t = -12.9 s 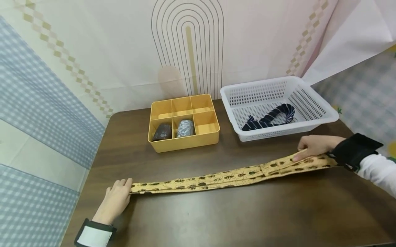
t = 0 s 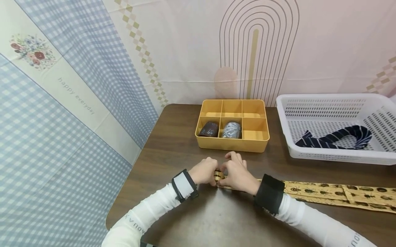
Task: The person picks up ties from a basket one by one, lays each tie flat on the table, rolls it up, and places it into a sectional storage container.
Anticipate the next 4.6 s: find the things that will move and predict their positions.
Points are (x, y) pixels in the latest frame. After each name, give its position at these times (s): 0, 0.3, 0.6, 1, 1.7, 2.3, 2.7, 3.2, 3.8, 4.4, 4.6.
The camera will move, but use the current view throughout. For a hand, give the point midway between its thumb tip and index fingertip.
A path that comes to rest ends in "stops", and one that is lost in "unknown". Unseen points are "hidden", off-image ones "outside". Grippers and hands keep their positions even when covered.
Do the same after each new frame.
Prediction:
yellow patterned tie: (300, 191) (301, 191) (301, 191) (306, 193) (305, 194) (308, 194) (308, 193) (312, 193) (313, 192) (311, 187) (310, 187)
left hand: (216, 180) (217, 180) (219, 181) (222, 182) (223, 183) (225, 180) (224, 183) (228, 186) (225, 179) (222, 174) (222, 174)
right hand: (221, 179) (224, 179) (226, 180) (226, 183) (227, 184) (228, 181) (233, 183) (238, 185) (237, 183) (230, 174) (228, 174)

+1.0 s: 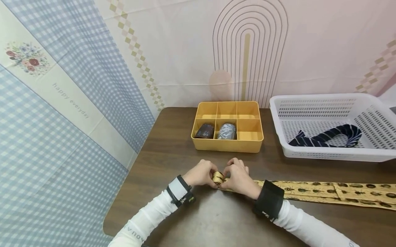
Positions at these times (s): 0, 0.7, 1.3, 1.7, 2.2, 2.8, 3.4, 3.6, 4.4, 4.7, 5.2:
yellow patterned tie: (300, 191) (299, 192) (302, 192) (302, 191) (306, 191) (306, 190) (305, 185) (304, 185) (306, 185) stops
left hand: (218, 183) (220, 184) (222, 181) (220, 184) (225, 186) (222, 180) (219, 175) (218, 175) (228, 179) stops
right hand: (222, 184) (223, 185) (225, 182) (229, 183) (234, 185) (233, 183) (227, 175) (224, 175) (233, 179) (230, 176) (234, 174)

